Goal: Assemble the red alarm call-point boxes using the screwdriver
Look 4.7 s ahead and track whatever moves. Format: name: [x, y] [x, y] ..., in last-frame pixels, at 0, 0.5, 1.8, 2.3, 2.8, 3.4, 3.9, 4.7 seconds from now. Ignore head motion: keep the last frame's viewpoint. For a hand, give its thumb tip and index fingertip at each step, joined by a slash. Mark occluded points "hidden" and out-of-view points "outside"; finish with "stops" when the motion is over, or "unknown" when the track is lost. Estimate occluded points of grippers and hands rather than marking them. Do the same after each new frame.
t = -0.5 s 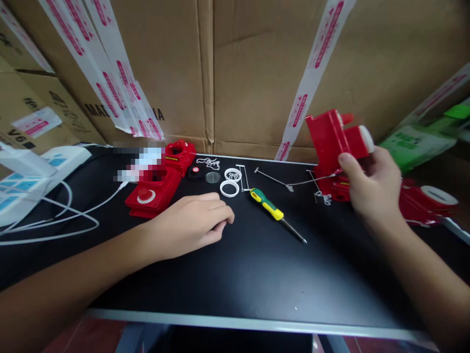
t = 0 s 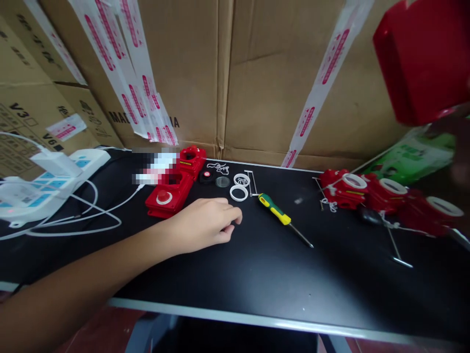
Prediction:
metal T-handle key on a string: hidden hidden [306, 270] [300, 288] [275, 291] [262, 265] [262, 269] [259, 269]
left hand: [226, 225]/[234, 227] [228, 204]/[234, 183] [255, 244]/[259, 232] [274, 270]/[282, 268] [264, 265]/[263, 270] [263, 224]/[270, 213] [268, 235]/[273, 222] [263, 236]/[269, 234]

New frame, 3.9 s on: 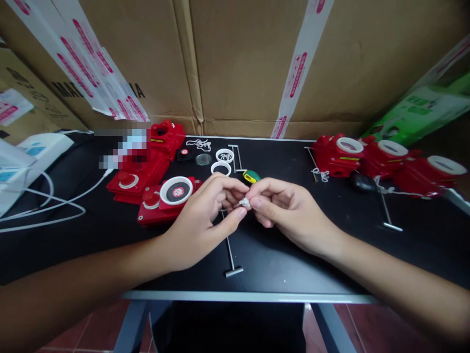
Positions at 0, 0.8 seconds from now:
left hand: [244, 211]/[249, 196] [238, 212]/[244, 210]

